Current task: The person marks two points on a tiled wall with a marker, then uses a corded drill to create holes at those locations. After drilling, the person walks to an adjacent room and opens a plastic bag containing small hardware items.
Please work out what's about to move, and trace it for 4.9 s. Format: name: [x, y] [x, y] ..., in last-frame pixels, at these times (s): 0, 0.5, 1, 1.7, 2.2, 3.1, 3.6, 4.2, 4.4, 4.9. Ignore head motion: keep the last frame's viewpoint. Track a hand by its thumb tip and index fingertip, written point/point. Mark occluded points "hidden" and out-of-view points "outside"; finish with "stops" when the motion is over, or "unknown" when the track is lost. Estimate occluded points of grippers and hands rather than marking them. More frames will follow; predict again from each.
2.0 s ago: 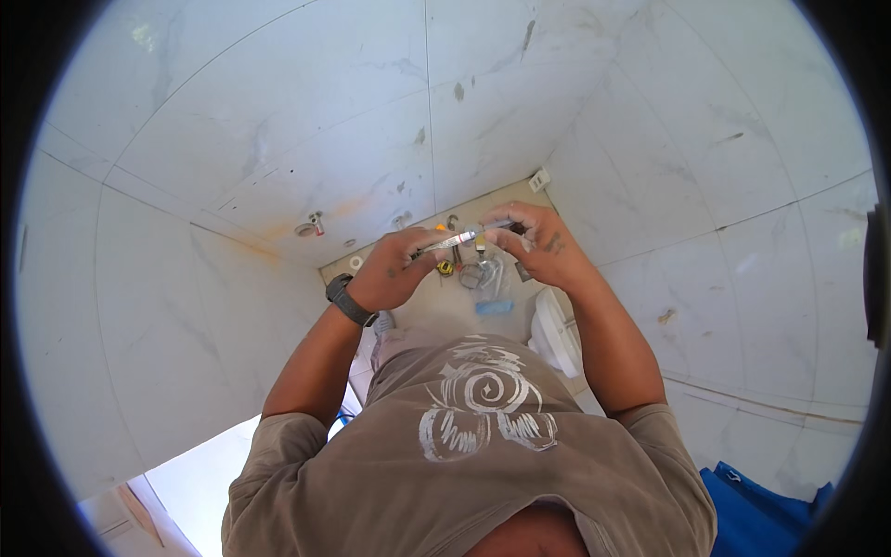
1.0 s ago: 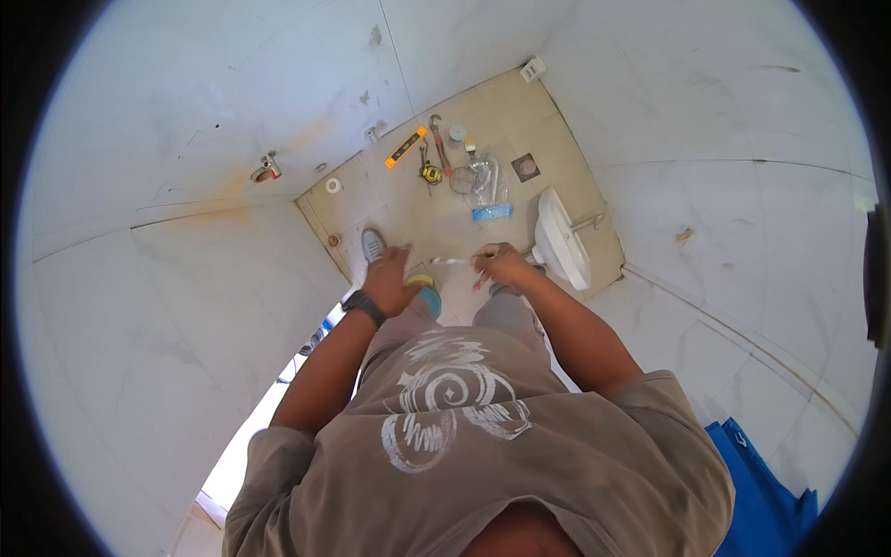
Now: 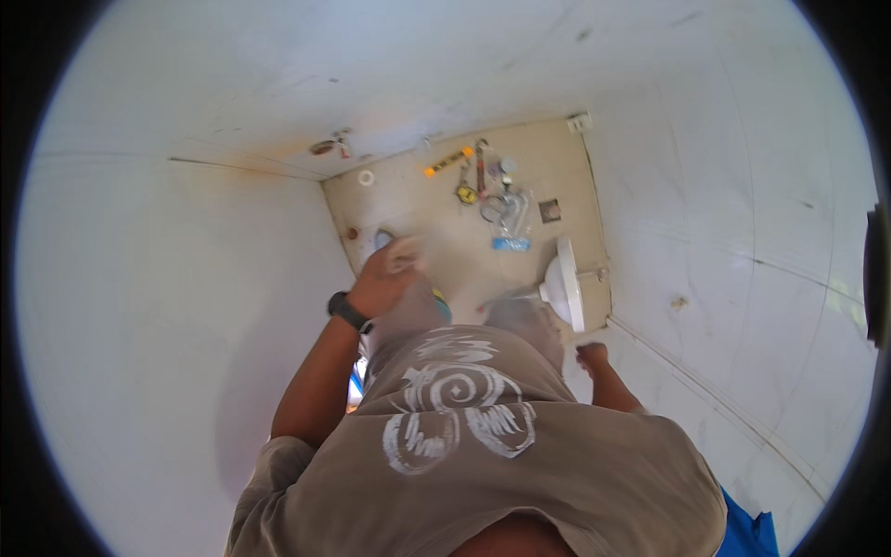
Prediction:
right hand: [576, 355]/[575, 356] [568, 264]/[567, 261] [499, 181]/[498, 180] [418, 263]/[410, 245] [337, 389]/[327, 374] [237, 460]/[241, 451] [204, 545]/[207, 535] [283, 349]/[295, 346] [296, 367]/[308, 368] [220, 319]/[228, 317]

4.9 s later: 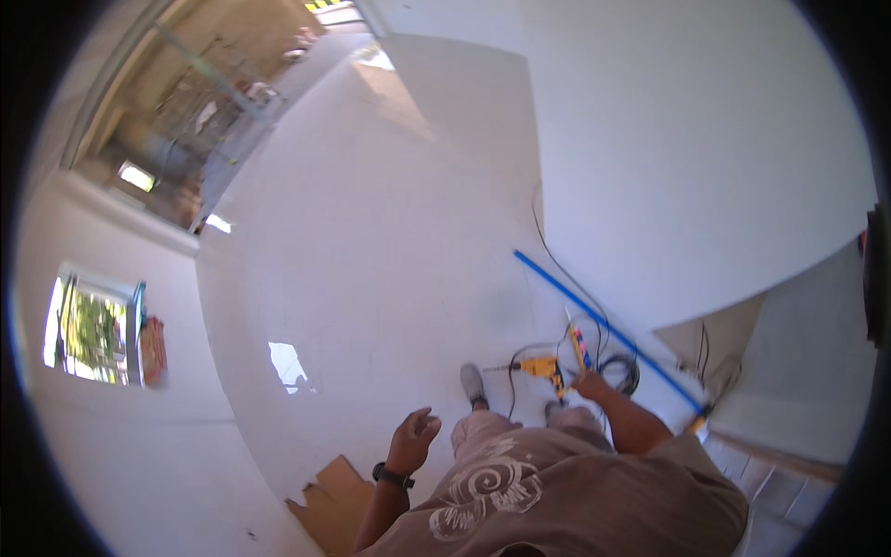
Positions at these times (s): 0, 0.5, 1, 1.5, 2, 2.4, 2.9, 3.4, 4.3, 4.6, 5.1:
yellow corded drill: [542, 368] [542, 368] [545, 368] [545, 387] [491, 387] [506, 379] [468, 333] [409, 275] [790, 376] [835, 337] [832, 266]
left hand: [437, 423]/[427, 410] [481, 386]/[478, 383] [500, 420]/[494, 421] [528, 363]/[538, 383] [515, 362]/[514, 375] [527, 354]/[527, 367] [486, 304]/[495, 319] [395, 292]/[464, 275] [800, 387]/[794, 357] [852, 339]/[845, 311] [834, 258]/[826, 246]
right hand: [568, 384]/[574, 381] [544, 410]/[555, 414] [543, 394]/[554, 389] [530, 419]/[538, 418] [586, 454]/[592, 456] [571, 476]/[568, 478] [516, 456]/[514, 450] [629, 555]/[637, 553] [759, 529]/[769, 519] unknown

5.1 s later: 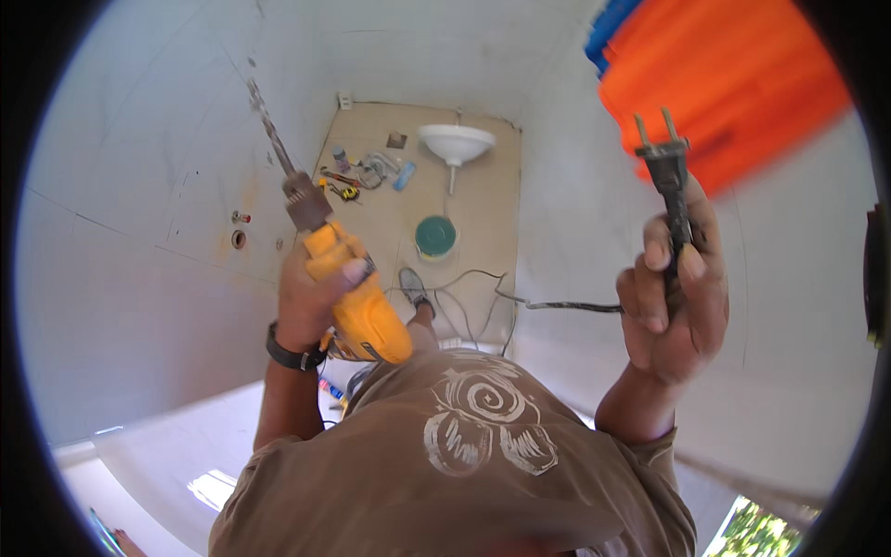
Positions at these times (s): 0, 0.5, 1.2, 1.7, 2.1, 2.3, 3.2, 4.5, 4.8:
yellow corded drill: [351, 290] [297, 206] [367, 268] [406, 328] [422, 316] [424, 325] [439, 333] [423, 333] [393, 293]
left hand: [357, 268]/[354, 247] [304, 187]/[293, 188] [376, 248]/[349, 278] [399, 338]/[403, 347] [410, 319]/[415, 329] [422, 331]/[425, 335] [438, 341]/[439, 338] [420, 326]/[415, 342] [410, 280]/[392, 294]
right hand: [695, 253]/[672, 173] outside [312, 136]/[305, 142] [341, 265]/[338, 274] [378, 332]/[375, 333] [397, 358]/[392, 356] [438, 360]/[430, 356] [394, 255]/[380, 262] [413, 248]/[396, 252]

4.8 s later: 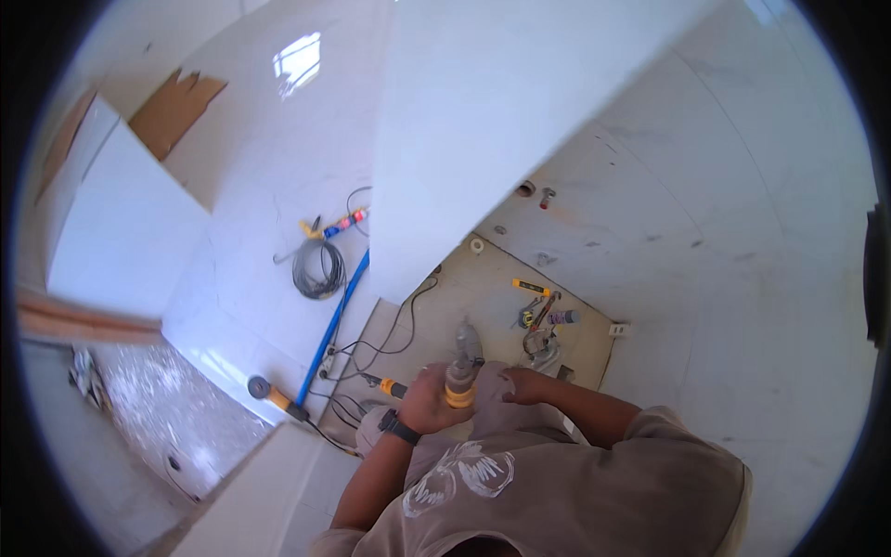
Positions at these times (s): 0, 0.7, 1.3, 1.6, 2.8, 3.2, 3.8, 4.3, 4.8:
yellow corded drill: [461, 380] [644, 286] [636, 284] [633, 278] [621, 267] [620, 279] [543, 310] [539, 300] [510, 297]
yellow tub with teal lid: [477, 383] [477, 383] [477, 383] [477, 383] [477, 383] [477, 383] [445, 408] [432, 409] [450, 378]
left hand: [471, 409]/[459, 379] [616, 248]/[613, 267] [617, 250]/[616, 271] [618, 252]/[615, 269] [606, 242]/[602, 259] [605, 268]/[597, 278] [460, 405]/[466, 398] [443, 405]/[439, 395] [478, 359]/[466, 348]
right hand: [501, 402]/[501, 376] [576, 347]/[579, 324] [565, 341]/[580, 316] [561, 330]/[571, 313] [548, 312]/[563, 297] [560, 332]/[569, 316] [534, 352]/[534, 342] [521, 335]/[522, 328] [502, 309]/[494, 308]

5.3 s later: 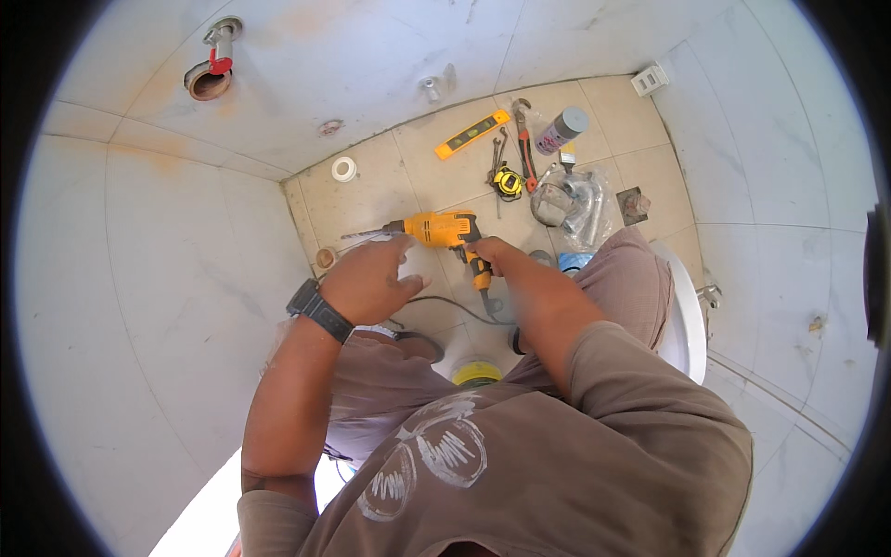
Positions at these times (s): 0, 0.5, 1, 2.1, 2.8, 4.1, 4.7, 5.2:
wrench with orange and black handle: [525, 145] [525, 145] [525, 145] [549, 78] [452, 153] [362, 91] [297, 24] hidden
small metal nail: hidden hidden [448, 198] [367, 134] hidden hidden hidden hidden
left hand: [423, 282]/[408, 245] [425, 263]/[416, 224] [434, 204]/[433, 202] [381, 132]/[384, 124] unknown
right hand: [462, 244]/[463, 249] [497, 219]/[506, 220] [455, 184]/[454, 192] [568, 55]/[580, 47] [467, 206]/[479, 222] [403, 158]/[409, 140] [354, 88]/[363, 40] unknown

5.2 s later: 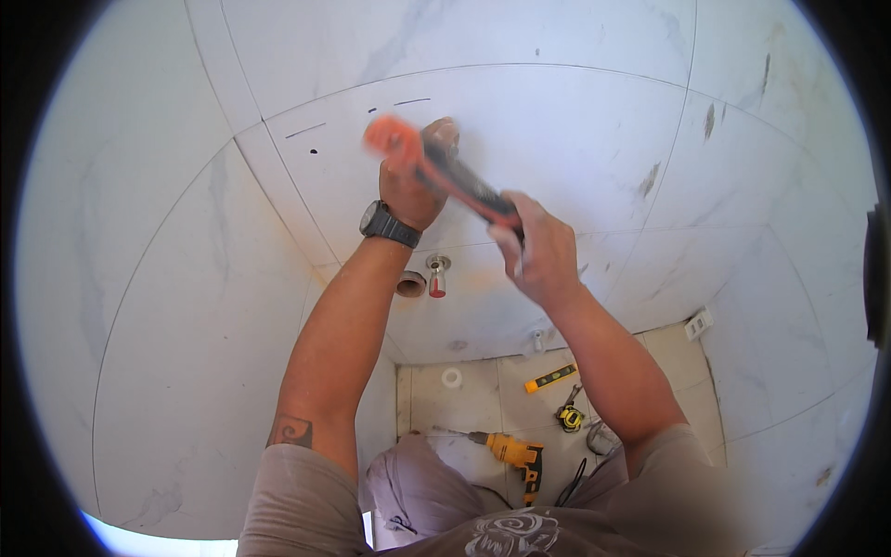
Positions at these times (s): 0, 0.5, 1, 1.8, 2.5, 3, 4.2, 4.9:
wrench with orange and black handle: [454, 177] [480, 188] [486, 262] [467, 173] [465, 224] [470, 186] [457, 255] [318, 190]
small metal nail: [447, 137] [444, 132] [442, 127] hidden hidden hidden [312, 154] hidden
left hand: [441, 155]/[453, 131] [441, 152]/[443, 133] [438, 137]/[440, 125] [439, 154]/[448, 130] [440, 138]/[440, 121] [442, 146]/[448, 127] [309, 161]/[307, 150] [321, 163]/[312, 148]
right hand: [487, 227]/[508, 192] [512, 249]/[527, 213] [515, 308]/[528, 275] [504, 233]/[518, 197] [504, 274]/[516, 235] [504, 253]/[517, 212] [483, 310]/[485, 272] [373, 228]/[364, 180]

